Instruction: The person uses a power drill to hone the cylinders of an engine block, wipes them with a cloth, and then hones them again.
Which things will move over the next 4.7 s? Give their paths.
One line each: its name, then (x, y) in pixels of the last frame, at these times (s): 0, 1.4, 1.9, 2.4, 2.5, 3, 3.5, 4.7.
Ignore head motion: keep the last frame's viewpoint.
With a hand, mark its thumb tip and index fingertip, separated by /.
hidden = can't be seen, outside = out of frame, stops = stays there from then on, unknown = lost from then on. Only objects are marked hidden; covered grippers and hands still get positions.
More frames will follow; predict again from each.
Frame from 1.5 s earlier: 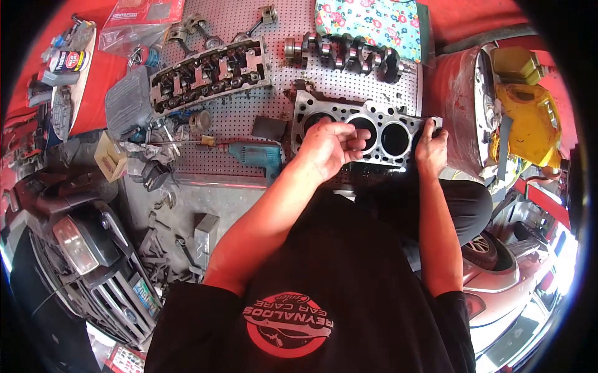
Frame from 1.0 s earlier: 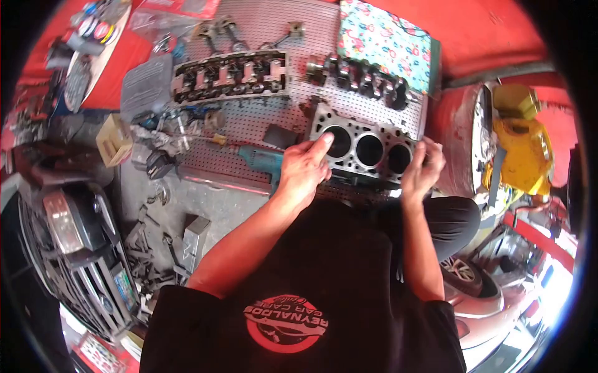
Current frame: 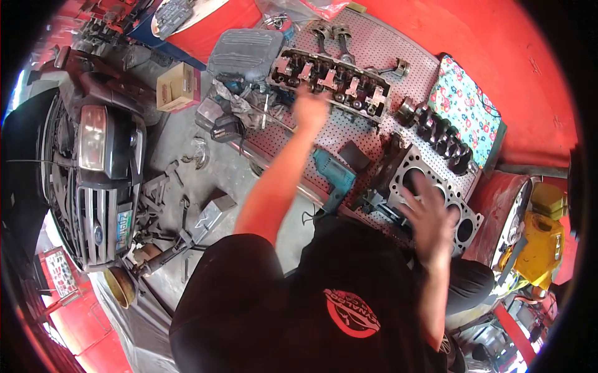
dirty gray cloth rag: (247, 108) (342, 154) (302, 168) (344, 169) (336, 165) (313, 148) (343, 116) (366, 112)
left hand: (325, 93)/(309, 86) (362, 200)/(381, 181) (360, 178)/(365, 158) (407, 178)/(398, 167) (405, 174)/(398, 165) (398, 173)/(389, 165) (415, 165)/(414, 157) (398, 139)/(398, 133)
right hand: (463, 210)/(429, 177) (362, 167)/(363, 156) (357, 194)/(369, 176) (472, 225)/(480, 224) (480, 223)/(488, 227) (473, 221)/(481, 230) (470, 215)/(481, 225) (397, 188)/(399, 187)

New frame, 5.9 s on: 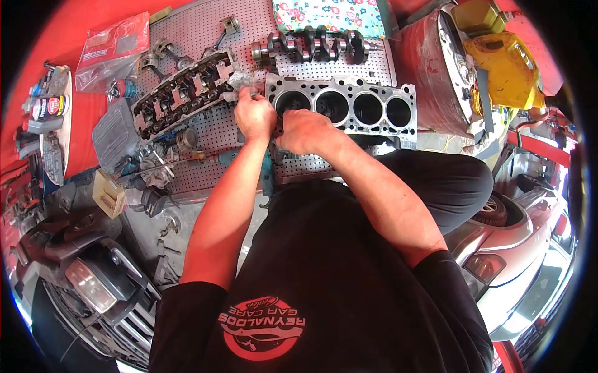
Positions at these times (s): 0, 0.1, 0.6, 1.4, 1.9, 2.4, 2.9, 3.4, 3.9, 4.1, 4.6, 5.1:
right hand: (287, 139)/(291, 132) (288, 139)/(292, 132) (314, 131)/(325, 126) (341, 92)/(324, 97) (340, 97)/(323, 102) (340, 101)/(337, 64) (340, 96)/(330, 66) (340, 81)/(328, 56) (336, 70)/(316, 94) (335, 62)/(306, 82) (342, 63)/(306, 84) (344, 63)/(308, 89)

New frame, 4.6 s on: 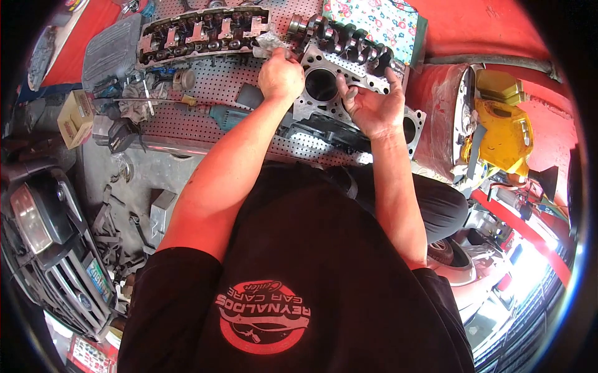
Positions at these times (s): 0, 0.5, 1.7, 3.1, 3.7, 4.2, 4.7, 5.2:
dirty gray cloth rag: (269, 44) (270, 44) (275, 46) (229, 93) hidden hidden hidden (257, 85)
left hand: (291, 61)/(285, 60) (292, 62)/(286, 59) (289, 60)/(285, 60) (215, 105)/(216, 102) (279, 52)/(262, 50) (314, 45)/(317, 63) (300, 49)/(292, 55) (263, 153)/(233, 139)
right hand: (390, 69)/(345, 71) (394, 70)/(346, 75) (350, 131)/(371, 117) (430, 143)/(426, 142) (409, 125)/(414, 137) (407, 135)/(417, 134) stops

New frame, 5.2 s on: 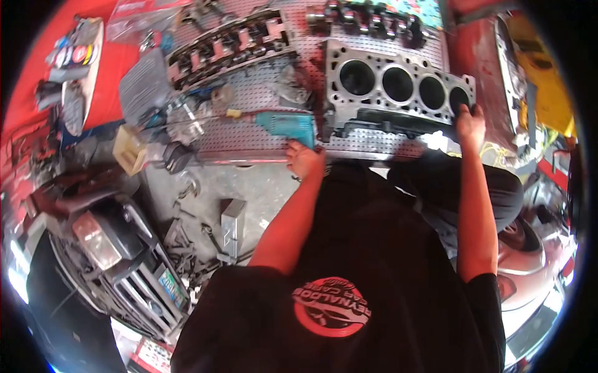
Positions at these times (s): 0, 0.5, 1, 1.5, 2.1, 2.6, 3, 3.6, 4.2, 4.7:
teal power drill with hone: (286, 125) (282, 129) (268, 168) (360, 182) (457, 82) (449, 73) (452, 72) (455, 75) (448, 75) (429, 78)
left hand: (319, 151)/(286, 142) (305, 156)/(282, 149) (285, 223)/(272, 206) (317, 299)/(301, 198) (429, 149)/(398, 112) (421, 131)/(404, 104) (420, 134)/(407, 101) (427, 134)/(407, 103) (408, 137)/(394, 100) (392, 131)/(385, 107)
right hand: (462, 103)/(474, 103) (460, 103)/(472, 103) (409, 130)/(420, 100) (343, 147)/(387, 111) (405, 79)/(468, 55) (403, 77)/(458, 57) (403, 78)/(464, 58) (399, 78)/(468, 59) (402, 80)/(462, 59) (396, 86)/(442, 63)

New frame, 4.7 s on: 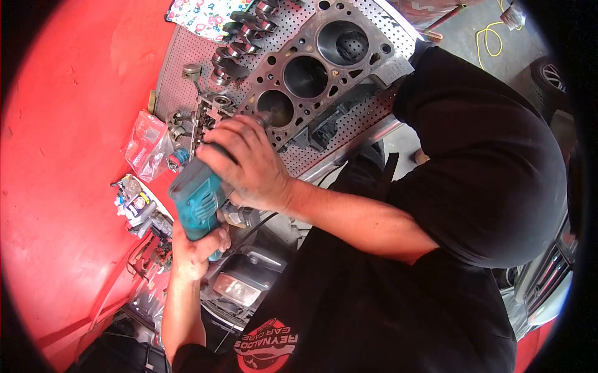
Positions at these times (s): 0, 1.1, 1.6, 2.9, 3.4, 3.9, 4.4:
teal power drill with hone: (204, 185) (192, 208) (193, 201) (221, 156) (242, 136) (254, 124) (251, 126)
left hand: (221, 234)/(219, 214) (217, 253)/(210, 231) (216, 248)/(210, 226) (236, 200)/(239, 189) (238, 183)/(237, 178) (250, 173)/(246, 162) (249, 172)/(246, 164)
right hand: (224, 177)/(200, 152) (201, 196)/(184, 176) (201, 189)/(186, 164) (230, 161)/(212, 129) (248, 250)/(225, 248) (283, 128)/(234, 93) (265, 157)/(227, 91)

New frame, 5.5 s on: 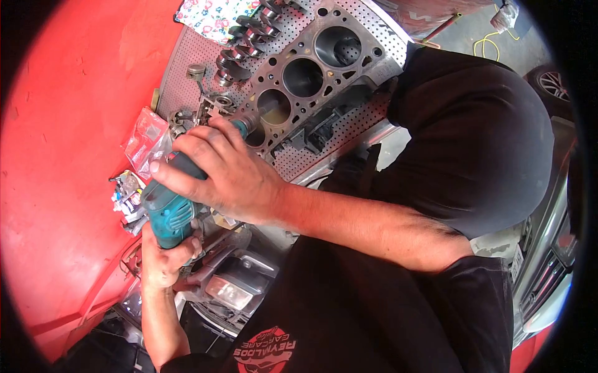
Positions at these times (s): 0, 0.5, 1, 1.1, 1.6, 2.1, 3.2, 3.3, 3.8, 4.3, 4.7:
teal power drill with hone: (179, 191) (191, 176) (192, 174) (186, 180) (191, 176) (204, 165) (201, 175) (206, 171) (187, 189) (206, 172) (201, 178)
left hand: (193, 241)/(193, 224) (202, 226)/(206, 210) (204, 223)/(208, 206) (202, 227)/(205, 209) (205, 223)/(208, 207) (214, 216)/(216, 200) (216, 224)/(217, 212) (221, 218)/(223, 209) (209, 235)/(208, 221) (221, 221)/(222, 209) (219, 226)/(220, 214)
right hand: (194, 186)/(156, 171) (206, 170)/(174, 152) (211, 166)/(177, 147) (205, 170)/(171, 151) (210, 168)/(175, 149) (222, 164)/(187, 138) (220, 172)/(186, 149) (227, 169)/(192, 144) (202, 181)/(172, 161) (219, 170)/(191, 146) (218, 171)/(188, 150)

